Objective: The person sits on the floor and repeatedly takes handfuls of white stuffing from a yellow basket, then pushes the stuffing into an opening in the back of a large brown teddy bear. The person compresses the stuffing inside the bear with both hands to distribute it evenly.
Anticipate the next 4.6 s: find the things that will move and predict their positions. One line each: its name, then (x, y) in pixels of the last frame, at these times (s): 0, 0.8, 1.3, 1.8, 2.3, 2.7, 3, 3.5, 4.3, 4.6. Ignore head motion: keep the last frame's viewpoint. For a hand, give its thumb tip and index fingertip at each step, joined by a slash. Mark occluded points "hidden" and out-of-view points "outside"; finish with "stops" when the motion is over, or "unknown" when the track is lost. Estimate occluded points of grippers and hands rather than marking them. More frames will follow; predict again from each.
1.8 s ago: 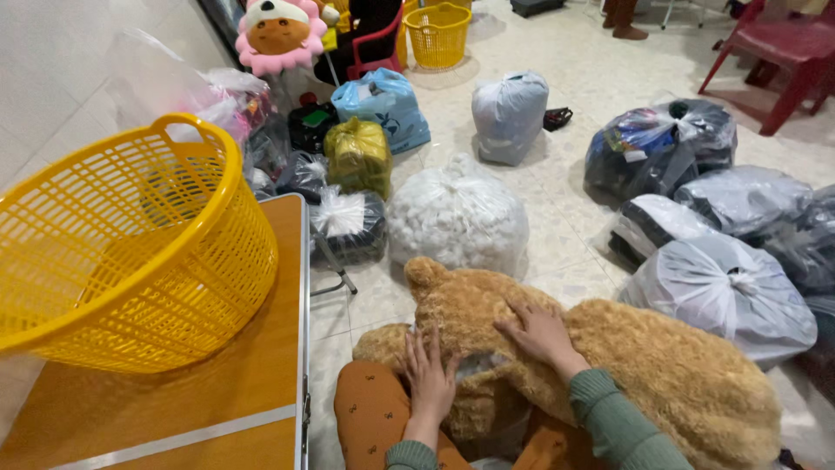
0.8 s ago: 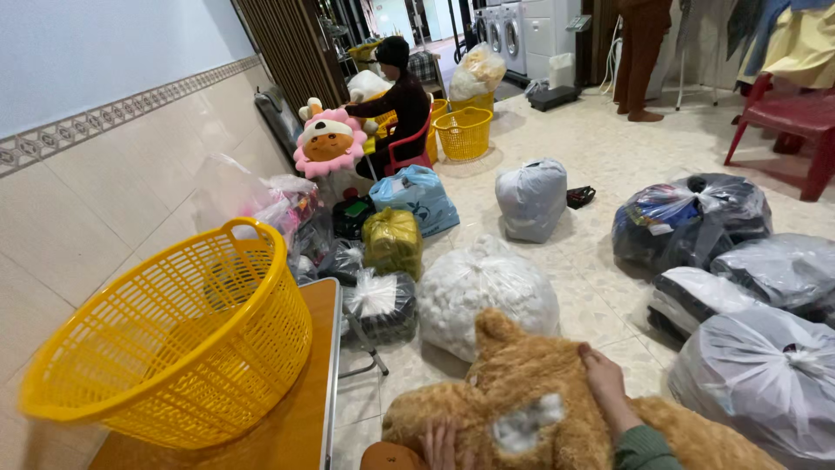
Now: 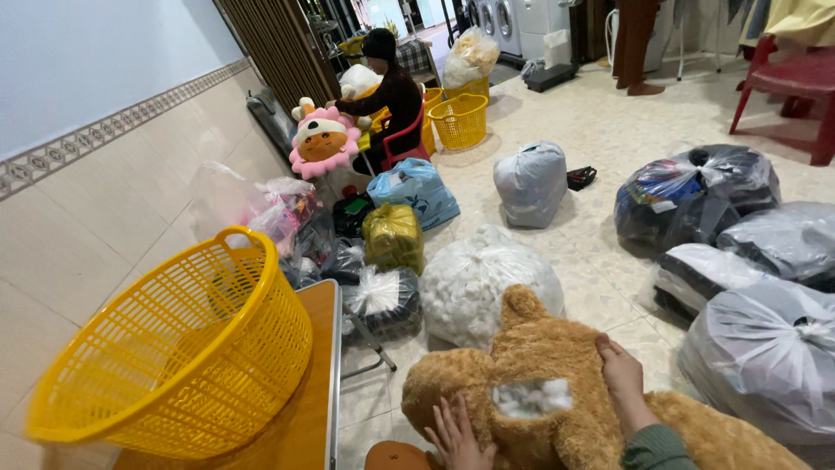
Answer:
large brown teddy bear: (561, 398) (563, 416) (570, 431) (550, 386) (534, 392) (527, 401) (524, 404) (519, 408) (525, 412) (528, 413)
left hand: (493, 446)/(455, 397) (471, 434)/(467, 426) (476, 456)/(474, 453) (424, 355)/(426, 355) (434, 379)/(435, 379) (439, 432)/(441, 437) (452, 448)/(453, 454) (472, 433)/(441, 402) (478, 419)/(461, 370) (454, 393)/(453, 380)
right hand: (598, 332)/(596, 335) (601, 357)/(595, 360) (584, 365)/(582, 370) (604, 345)/(593, 346) (552, 395)/(568, 358) (548, 449)/(545, 390) (544, 452)/(542, 398) (546, 428)/(538, 405) (547, 432)/(540, 409) (546, 436)/(539, 414)

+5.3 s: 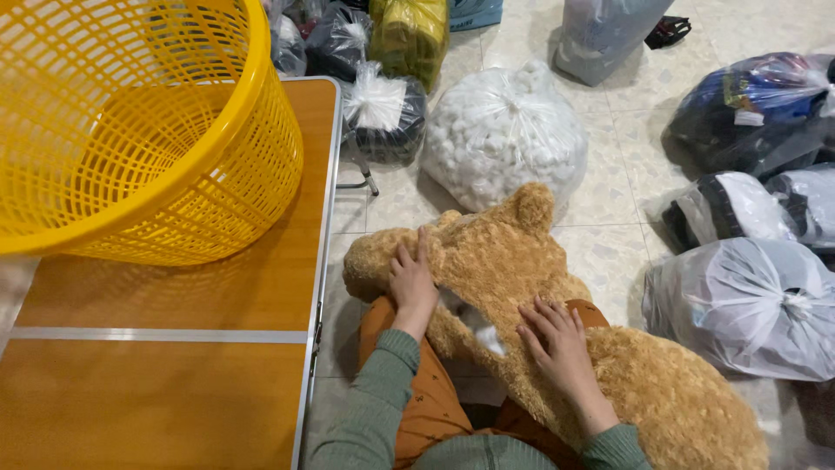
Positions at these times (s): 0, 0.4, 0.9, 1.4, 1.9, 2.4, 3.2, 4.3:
left hand: (421, 282)/(417, 226) (439, 296)/(426, 235) (415, 266)/(412, 218) (437, 268)/(453, 223) (446, 293)/(436, 244) (441, 291)/(436, 253) (440, 294)/(427, 243) (480, 323)/(460, 263)
right hand: (522, 331)/(522, 307) (524, 332)/(523, 307) (520, 331)/(520, 305) (523, 330)/(523, 307) (523, 326)/(524, 304) (476, 308)/(478, 279) (499, 298)/(499, 298) (517, 302)/(518, 302)

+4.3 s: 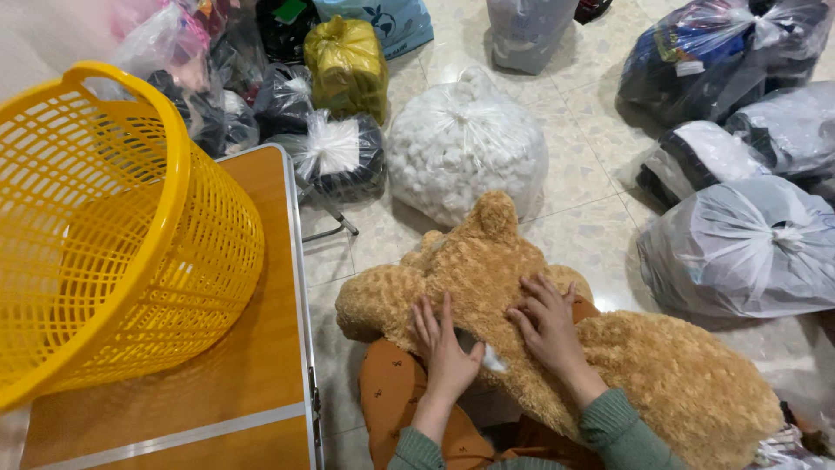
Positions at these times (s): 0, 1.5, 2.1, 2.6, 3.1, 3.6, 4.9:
large brown teddy bear: (502, 320) (503, 296) (504, 299) (501, 268) (505, 276) (494, 239) (507, 262)
left hand: (482, 344)/(446, 291) (434, 309)/(401, 281) (401, 296)/(407, 298) (419, 293)/(418, 295) (408, 291)/(402, 254) (374, 209)/(370, 206) (398, 242)/(395, 238)
right hand: (511, 315)/(513, 314) (512, 271)/(492, 236) (551, 374)/(558, 295) (605, 296)/(588, 266) (590, 288)/(583, 265) (605, 184)/(580, 164) (604, 226)/(583, 200)

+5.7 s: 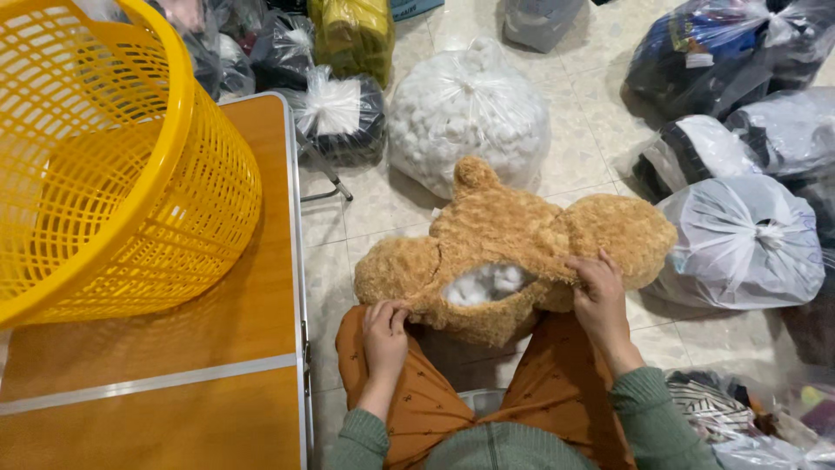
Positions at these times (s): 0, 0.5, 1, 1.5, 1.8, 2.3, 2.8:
large brown teddy bear: (496, 257) (490, 253) (491, 264) (497, 257) (504, 254) (542, 220) (702, 229)
left hand: (402, 311)/(404, 308) (402, 294)/(402, 290) (434, 266)/(433, 266) (434, 249)/(436, 249) (447, 278)/(423, 246) (457, 232)/(454, 208) (620, 161)/(639, 140)
right hand: (581, 285)/(568, 261) (569, 289)/(558, 267) (555, 294)/(539, 278) (572, 268)/(565, 258) (578, 270)/(565, 257) (652, 220)/(651, 191) outside

